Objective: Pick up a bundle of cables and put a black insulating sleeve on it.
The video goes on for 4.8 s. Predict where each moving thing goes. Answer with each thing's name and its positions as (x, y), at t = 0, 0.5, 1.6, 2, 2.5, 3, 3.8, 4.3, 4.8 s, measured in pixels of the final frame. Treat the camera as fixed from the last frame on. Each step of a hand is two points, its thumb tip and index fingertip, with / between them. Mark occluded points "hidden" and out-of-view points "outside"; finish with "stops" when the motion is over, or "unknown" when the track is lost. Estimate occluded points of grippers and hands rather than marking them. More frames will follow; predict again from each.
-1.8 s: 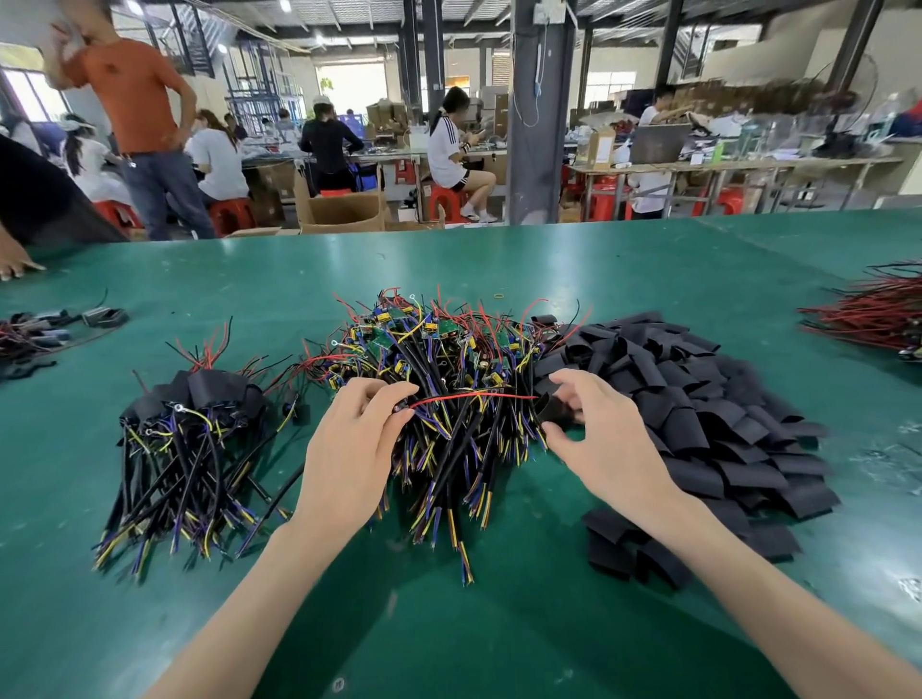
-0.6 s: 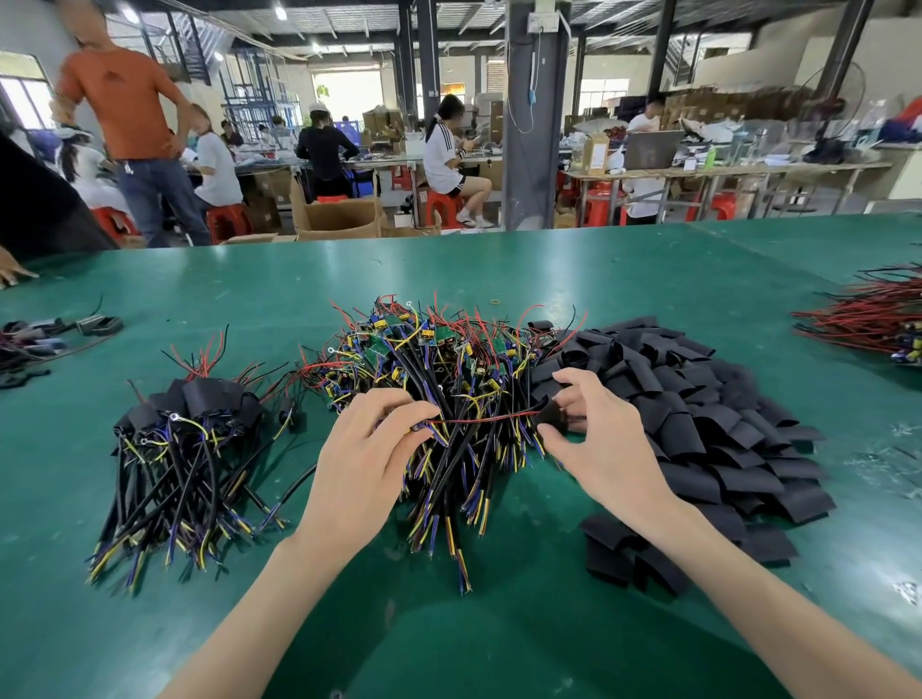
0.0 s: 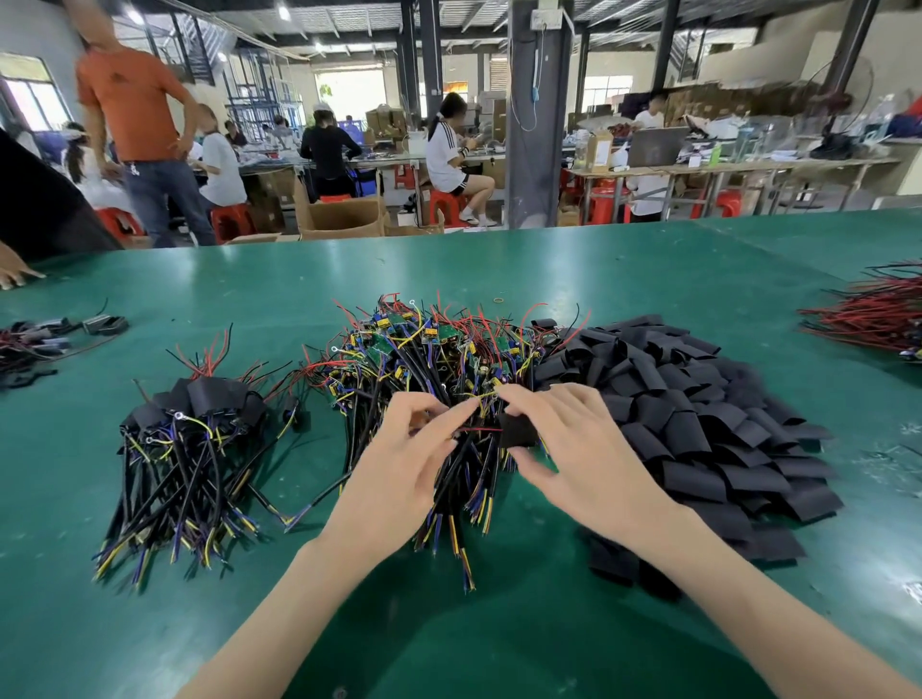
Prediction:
black cable with red leads and yellow connector: (458, 429) (476, 450) (477, 465) (473, 468) (474, 465) (475, 471) (471, 475) (471, 473) (190, 400)
black insulating sleeve: (517, 429) (509, 446) (508, 458) (503, 464) (505, 459) (509, 465) (498, 467) (498, 464) (212, 392)
left hand: (445, 440)/(468, 398) (474, 459)/(489, 408) (465, 460)/(469, 468) (464, 460)/(466, 477) (462, 457)/(465, 474) (465, 461)/(468, 471) (469, 457)/(473, 476) (467, 460)/(474, 474) (190, 403)/(175, 395)
right hand: (517, 451)/(501, 390) (503, 460)/(489, 390) (503, 473)/(490, 410) (500, 479)/(476, 424) (493, 471)/(482, 428) (494, 483)/(480, 444) (486, 485)/(475, 443) (483, 481)/(475, 443) (567, 414)/(569, 373)

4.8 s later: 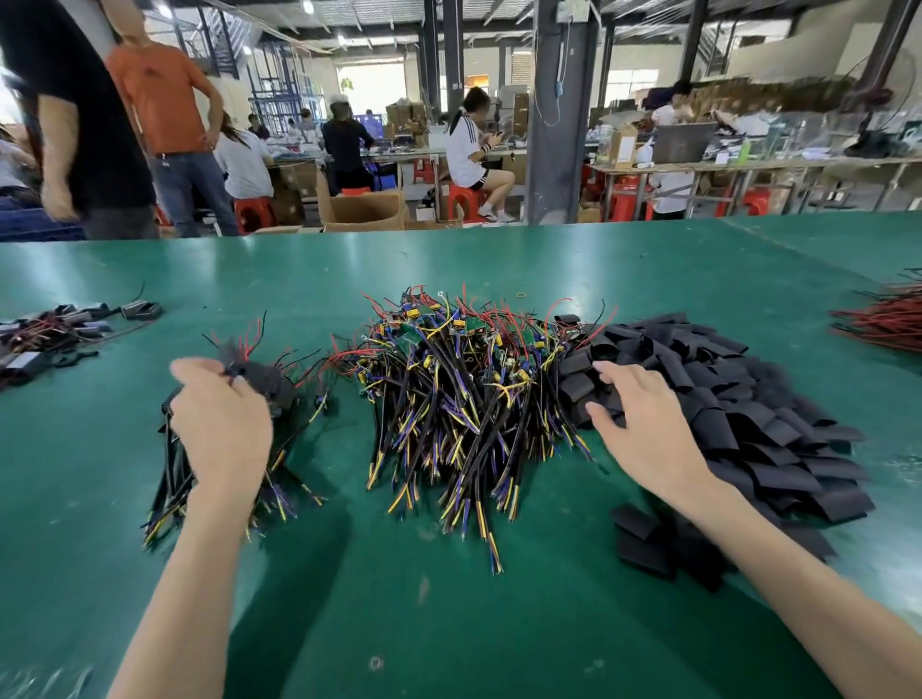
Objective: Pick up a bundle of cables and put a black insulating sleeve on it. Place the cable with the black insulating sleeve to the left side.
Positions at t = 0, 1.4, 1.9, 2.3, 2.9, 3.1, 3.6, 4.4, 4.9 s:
black cable with red leads and yellow connector: hidden (388, 162) (424, 394) (424, 393) (437, 395) stops
black insulating sleeve: hidden hidden (592, 424) (595, 418) (573, 411) (580, 407) (578, 418) (548, 474) (560, 459)
left hand: (230, 385)/(216, 377) (390, 168)/(400, 144) (415, 402)/(424, 385) (414, 397)/(422, 389) (426, 399)/(434, 390) stops
right hand: (593, 408)/(596, 367) (604, 441)/(632, 407) (572, 432)/(600, 404) (582, 418)/(591, 409) (556, 420)/(553, 392) (561, 412)/(557, 392) (549, 433)/(551, 404) (546, 485)/(516, 452) (547, 472)/(547, 456)

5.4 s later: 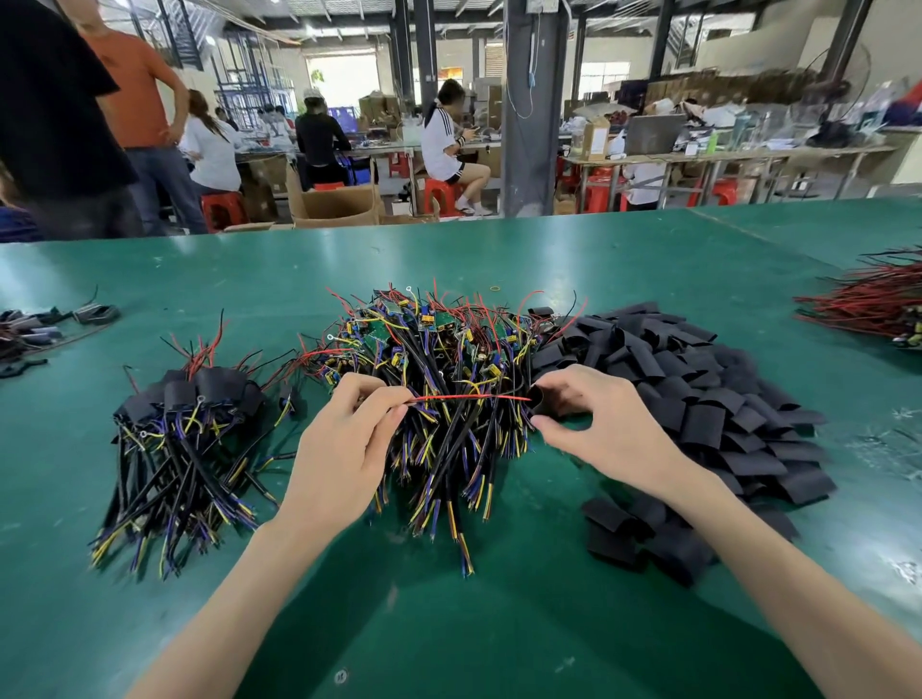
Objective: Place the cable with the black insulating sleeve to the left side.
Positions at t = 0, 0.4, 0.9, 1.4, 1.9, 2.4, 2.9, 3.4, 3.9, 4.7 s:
black cable with red leads and yellow connector: (408, 401) (414, 406) (428, 413) (446, 419) (461, 431) (473, 444) (469, 446) stops
black insulating sleeve: (543, 399) (539, 398) (536, 405) (541, 408) (514, 431) (508, 448) (506, 445) (502, 443) stops
left hand: (397, 406)/(408, 397) (401, 407)/(415, 399) (409, 419)/(430, 405) (442, 428)/(454, 397) (462, 445)/(465, 418) (467, 450)/(475, 425) (460, 451)/(473, 423) (475, 457)/(476, 418) (455, 434)/(463, 449) (458, 444)/(465, 447)
right hand: (537, 420)/(533, 391) (536, 420)/(527, 390) (534, 426)/(522, 395) (538, 427)/(529, 390) (501, 453)/(490, 410) (497, 465)/(486, 431) (499, 460)/(484, 427) (495, 459)/(478, 422) (493, 458)/(478, 420) (489, 455)/(475, 415)

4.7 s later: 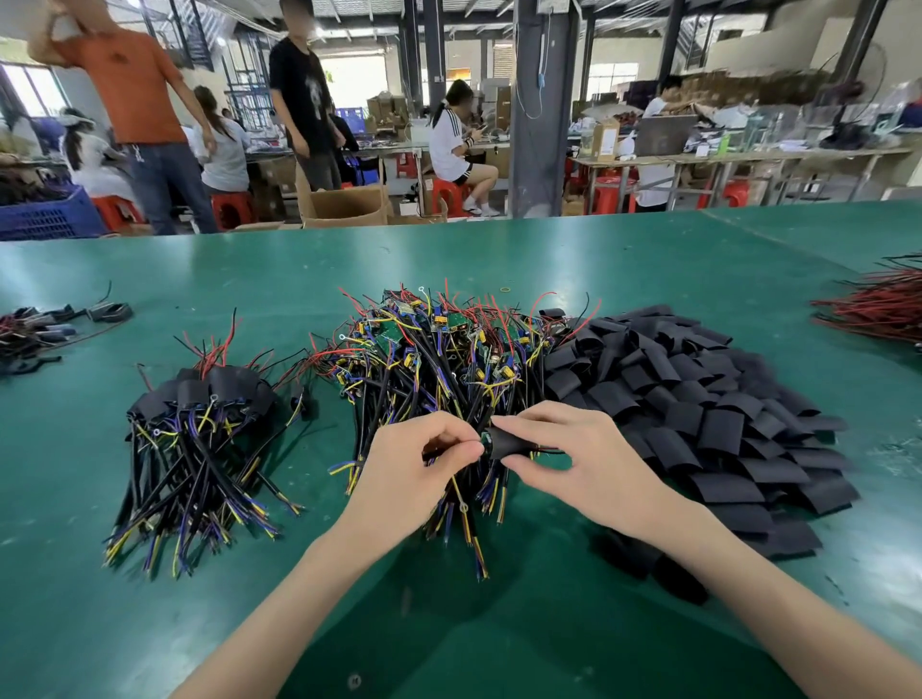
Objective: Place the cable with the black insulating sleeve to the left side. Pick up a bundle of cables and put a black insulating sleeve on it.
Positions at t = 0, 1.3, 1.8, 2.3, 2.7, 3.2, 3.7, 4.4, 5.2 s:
black cable with red leads and yellow connector: (481, 442) (203, 423) hidden hidden hidden hidden hidden hidden hidden
black insulating sleeve: (511, 441) hidden (211, 375) stops
black cable with red leads and yellow connector: hidden hidden (416, 323) (423, 321) (428, 260) (412, 303) (435, 403) (441, 407) (462, 424)
black insulating sleeve: hidden hidden hidden (605, 442) (596, 436) (583, 423) (570, 408) (569, 403) (534, 417)
left hand: (473, 446)/(480, 449) (262, 361)/(235, 346) (407, 299)/(391, 291) (406, 315)/(390, 299) (419, 224)/(407, 211) (412, 304)/(430, 279) (429, 407)/(433, 401) (432, 406)/(433, 407) (457, 438)/(477, 391)
right hand: (503, 458)/(490, 417) (595, 416)/(598, 396) (595, 420)/(597, 398) (602, 461)/(599, 424) (555, 450)/(569, 421) (575, 433)/(581, 396) (559, 423)/(559, 391) (559, 424)/(554, 389) (541, 441)/(524, 399)

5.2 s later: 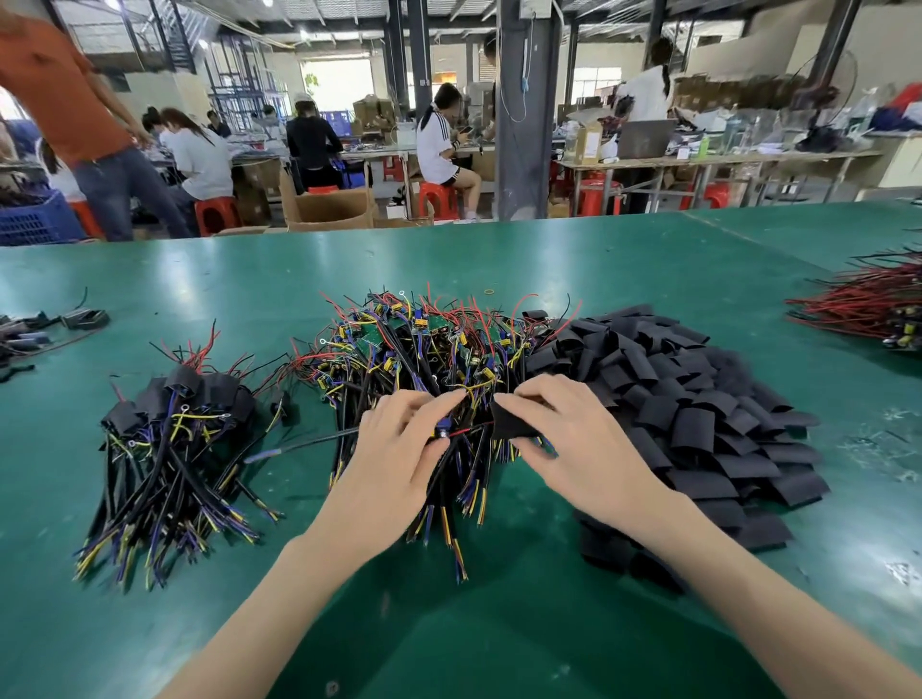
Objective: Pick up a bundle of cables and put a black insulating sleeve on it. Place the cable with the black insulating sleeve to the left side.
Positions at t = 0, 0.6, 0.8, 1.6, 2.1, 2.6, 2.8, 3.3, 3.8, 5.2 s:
black cable with red leads and yellow connector: (442, 427) (460, 437) (463, 439) (457, 436) (460, 441) (457, 450) (418, 413) (181, 415) (169, 432) (169, 432)
black insulating sleeve: (514, 418) (501, 438) (501, 444) (502, 438) (496, 442) (491, 450) (450, 406) (197, 380) (207, 373) (207, 373)
black cable with red leads and yellow connector: hidden hidden hidden hidden hidden hidden hidden hidden (377, 315) (415, 387)
left hand: (437, 440)/(456, 393) (466, 447)/(471, 401) (467, 448)/(471, 401) (439, 440)/(449, 440) (450, 441)/(460, 443) (451, 445)/(454, 455) (413, 414)/(417, 422) (207, 423)/(173, 417) (371, 310)/(354, 311) (395, 383)/(406, 389)
right hand: (520, 441)/(503, 400) (499, 457)/(480, 417) (494, 461)/(478, 422) (497, 452)/(481, 418) (488, 461)/(470, 414) (487, 465)/(468, 422) (490, 447)/(483, 377) (556, 412)/(557, 377) (599, 409)/(592, 380) (558, 392)/(553, 389)

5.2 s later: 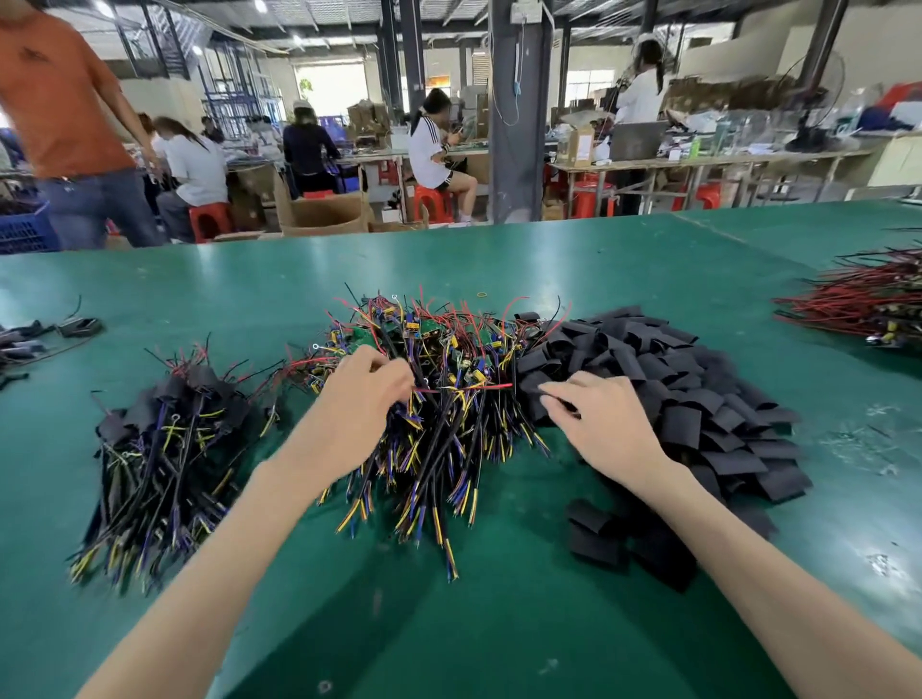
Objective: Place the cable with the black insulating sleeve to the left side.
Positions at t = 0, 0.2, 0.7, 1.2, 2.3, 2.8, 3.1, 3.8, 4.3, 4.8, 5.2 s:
black cable with red leads and yellow connector: (406, 391) (407, 400) (416, 414) (415, 416) (425, 425) (417, 421) (427, 425) (447, 422) (449, 434) (450, 446) (454, 453)
black insulating sleeve: hidden (547, 419) (543, 433) (535, 406) (537, 396) (534, 401) (524, 409) (496, 428) (495, 432) (493, 439) (485, 449)
left hand: (386, 386)/(397, 393) (384, 408)/(398, 416) (403, 408)/(418, 416) (401, 411)/(415, 417) (405, 426)/(420, 425) (396, 424)/(412, 424) (410, 428)/(423, 423) (437, 428)/(445, 407) (445, 441)/(446, 430) (446, 453)/(449, 439) (452, 454)/(442, 425)
right hand: (547, 393)/(543, 391) (527, 412)/(518, 399) (532, 457)/(533, 419) (520, 425)/(528, 391) (527, 419)/(528, 383) (527, 422)/(519, 383) (522, 432)/(514, 393) (498, 446)/(493, 412) (487, 454)/(483, 413) (488, 463)/(483, 423) (482, 469)/(476, 430)

